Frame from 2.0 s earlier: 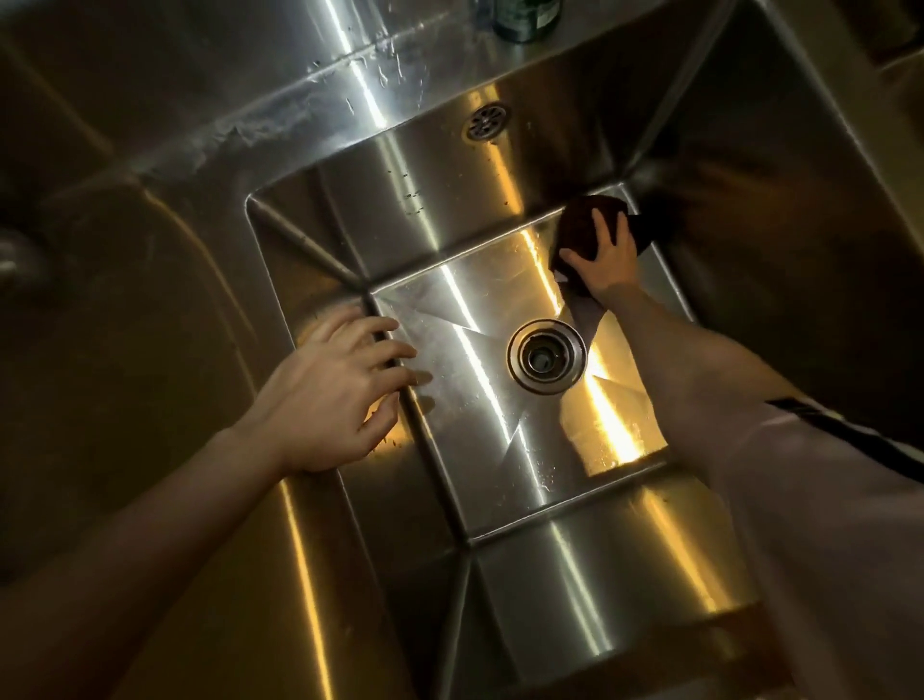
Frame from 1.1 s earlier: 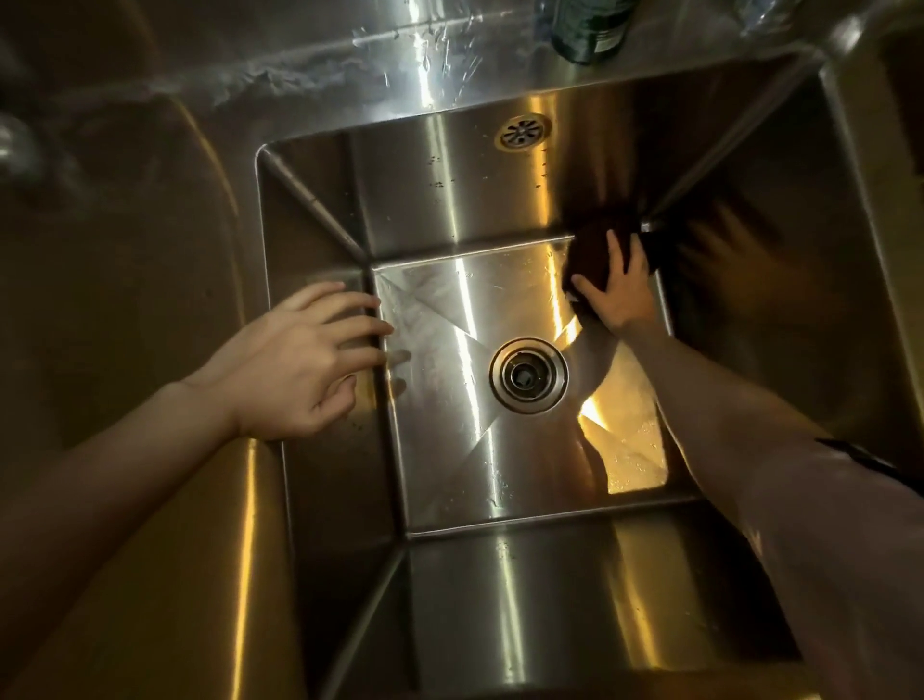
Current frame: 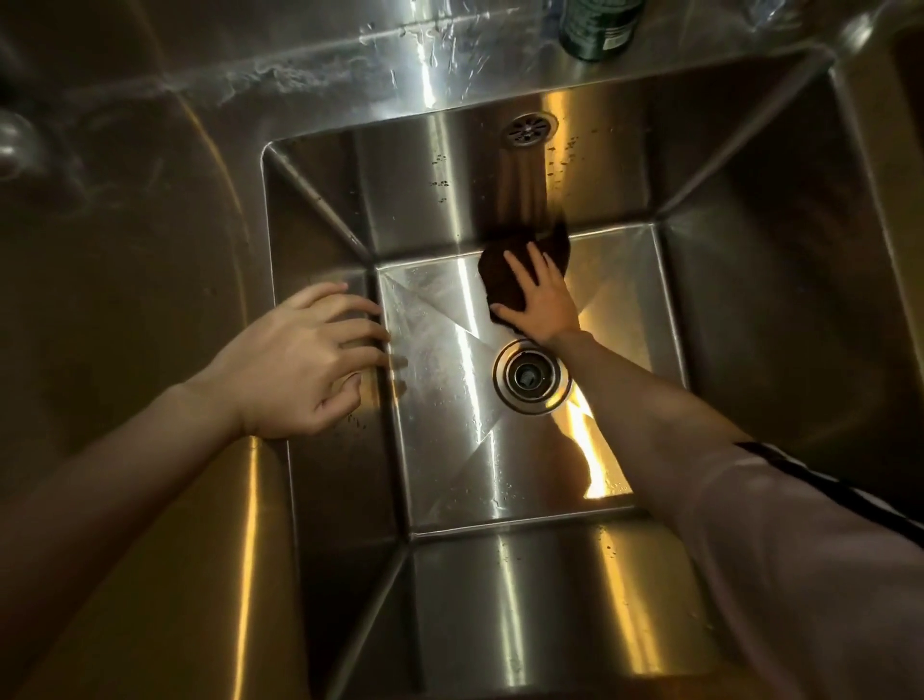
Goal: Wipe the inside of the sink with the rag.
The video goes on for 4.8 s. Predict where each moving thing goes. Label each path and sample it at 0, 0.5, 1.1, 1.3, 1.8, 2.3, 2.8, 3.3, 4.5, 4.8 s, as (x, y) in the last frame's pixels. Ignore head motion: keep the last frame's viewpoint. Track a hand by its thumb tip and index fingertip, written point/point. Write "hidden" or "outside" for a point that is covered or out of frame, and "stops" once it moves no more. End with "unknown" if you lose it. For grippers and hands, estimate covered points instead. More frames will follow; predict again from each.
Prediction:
dark brown rag: (520, 273) (604, 259) (453, 285) (474, 286) (453, 280) (451, 311) (433, 345) (474, 406) (488, 446) (486, 418)
left hand: (365, 378)/(382, 363) (364, 377)/(382, 363) (367, 376)/(383, 361) (365, 372)/(381, 357) (365, 371)/(381, 351) (364, 370)/(379, 348) (363, 369)/(378, 344) (362, 367)/(374, 343) stops
right hand: (496, 307)/(513, 254) (581, 282)/(614, 235) (433, 321)/(444, 268) (461, 317)/(469, 264) (425, 313)/(444, 265) (437, 348)/(447, 298) (418, 388)/(424, 336) (465, 452)/(468, 396) (501, 489)/(484, 436) (491, 457)/(481, 400)

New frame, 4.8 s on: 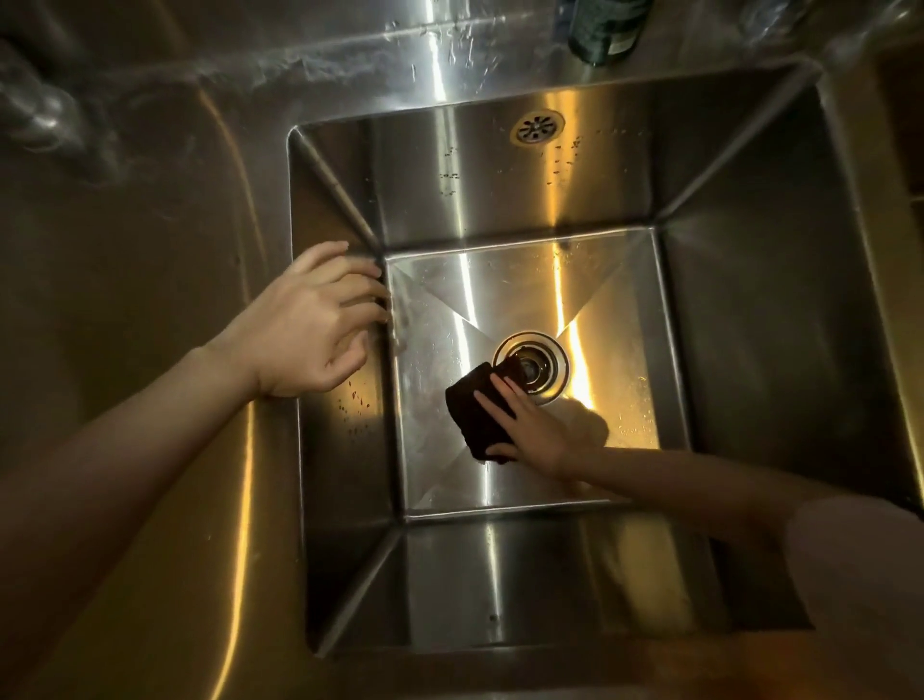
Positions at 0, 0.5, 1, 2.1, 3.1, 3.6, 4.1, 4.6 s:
dark brown rag: (484, 407) (427, 287) (415, 264) (409, 237) (411, 193) (451, 258) (453, 142) (483, 258)
left hand: (368, 332)/(377, 319) (373, 339)/(384, 337) (371, 339)/(375, 345) (381, 340)/(412, 262) (379, 340)/(394, 316) stops
right hand: (487, 444)/(480, 389) (410, 318)/(428, 272) (395, 279)/(421, 263) (402, 260)/(403, 244) (423, 226)/(419, 203) (465, 278)/(460, 253) (471, 182)/(473, 148) (484, 271)/(488, 254)

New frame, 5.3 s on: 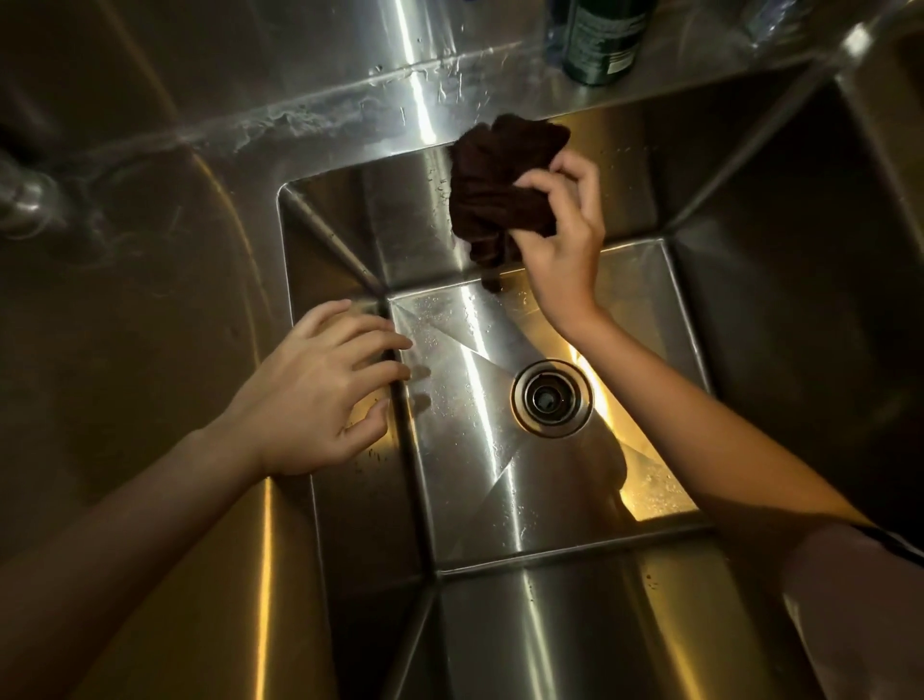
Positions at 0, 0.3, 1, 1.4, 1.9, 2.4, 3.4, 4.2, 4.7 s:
dark brown rag: (502, 188) (502, 271) (576, 169) (546, 266) (603, 205) (584, 250) (644, 202) (721, 182) (703, 193)
right hand: (518, 214)/(522, 185) (516, 283)/(513, 262) (593, 195)/(598, 162) (560, 283)/(556, 260) (620, 211)/(625, 187) (599, 261)/(600, 242) (654, 219)/(661, 201) (718, 204)/(746, 166) (708, 213)/(738, 166)

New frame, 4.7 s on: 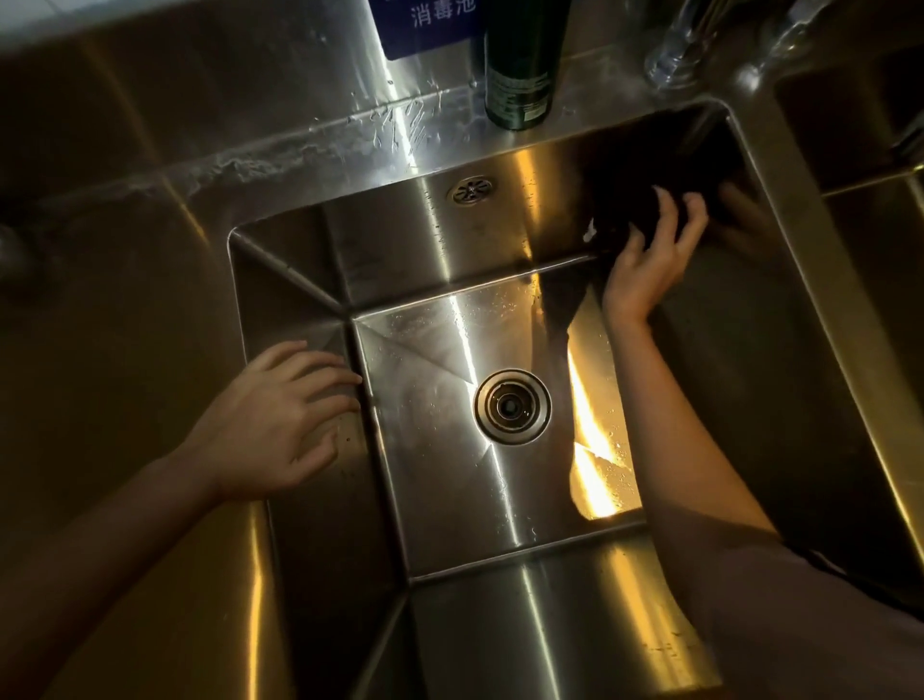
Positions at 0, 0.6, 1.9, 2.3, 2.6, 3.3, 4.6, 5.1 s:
dark brown rag: (630, 217) (580, 274) (310, 298) (318, 314) (359, 340) (279, 308) (319, 373) (370, 385)
left hand: (337, 437)/(350, 415) (339, 435)/(351, 413) (342, 420)/(337, 419) (313, 414)/(313, 416) (309, 433)/(313, 421) (286, 430)/(275, 418) (261, 513)/(252, 475) (269, 517)/(258, 475)
right hand: (635, 235)/(657, 193) (580, 283)/(604, 251) (327, 304)/(318, 275) (335, 313)/(327, 284) (374, 344)/(361, 320) (314, 324)/(280, 291) (343, 382)/(327, 356) (388, 395)/(367, 371)

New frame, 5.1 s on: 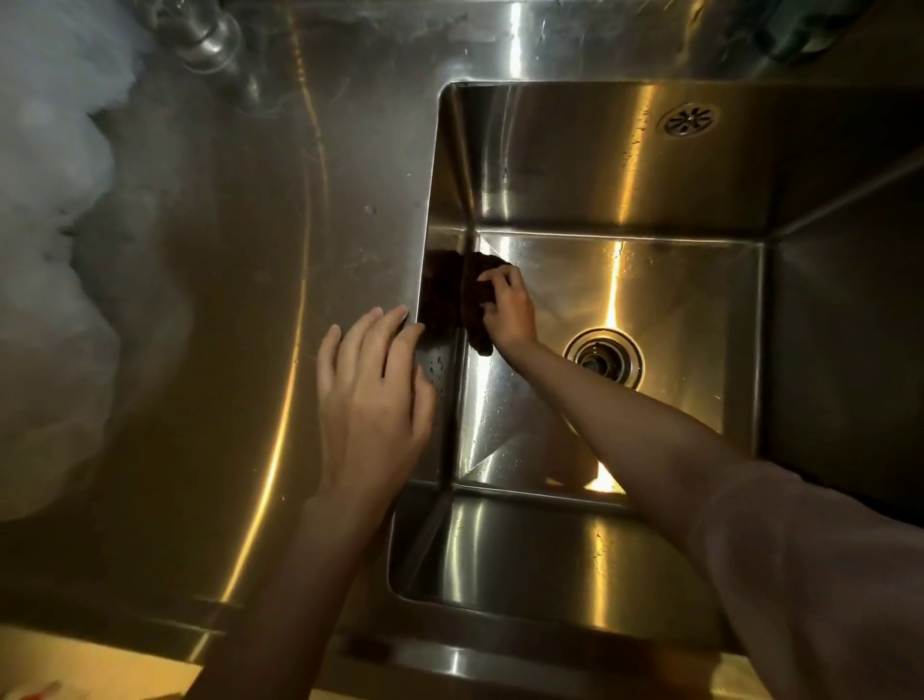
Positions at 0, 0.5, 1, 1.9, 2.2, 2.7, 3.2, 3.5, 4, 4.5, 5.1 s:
dark brown rag: (481, 296) (466, 308) (475, 332) (464, 369) (466, 383) (454, 407) (465, 403) (455, 449) (456, 445) (453, 486) (472, 493)
left hand: (411, 366)/(409, 326) (410, 381)/(410, 340) (414, 381)/(414, 342) (401, 424)/(404, 386) (403, 424)/(405, 387) (401, 491)/(413, 451) (390, 530)/(392, 489) (385, 542)/(386, 499) (380, 551)/(383, 510) (381, 559)/(387, 519) (403, 574)/(399, 523)
right hand: (495, 311)/(481, 283) (479, 335)/(474, 305) (491, 346)/(479, 319) (487, 389)/(473, 363) (485, 394)/(471, 366) (468, 426)/(469, 404) (479, 415)/(471, 394) (458, 458)/(463, 433) (474, 460)/(468, 440) (462, 507)/(463, 485) (495, 512)/(459, 463)

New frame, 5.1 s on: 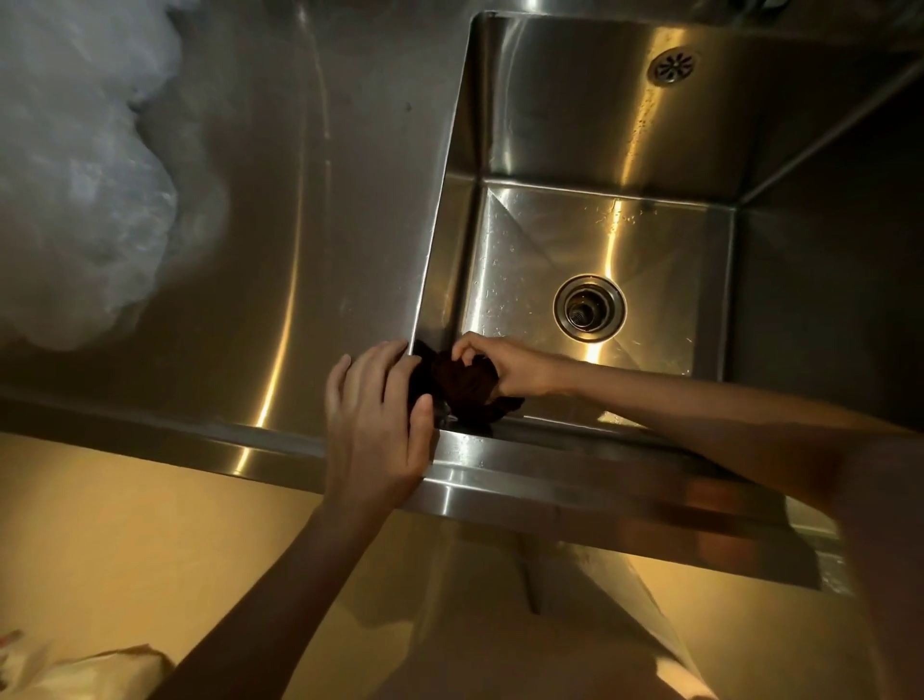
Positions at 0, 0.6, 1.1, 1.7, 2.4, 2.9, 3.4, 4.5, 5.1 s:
dark brown rag: (469, 388) (487, 403) (523, 410) (541, 410) (557, 417) (622, 423) (600, 423) (647, 429) (735, 440)
left hand: (419, 386)/(414, 362) (420, 386)/(413, 366) (482, 394)/(469, 377) (478, 397)/(476, 391) (487, 397)/(479, 385) (517, 411)/(503, 398) (580, 424)/(560, 414) (618, 415)/(606, 410) (626, 419)/(609, 410)
right hand: (489, 405)/(459, 362) (497, 402)/(450, 387) (529, 405)/(487, 401) (559, 414)/(524, 408) (570, 417)/(538, 406) (649, 435)/(604, 427) (613, 422)/(579, 419) (661, 429)/(628, 419) (764, 456)/(723, 437)

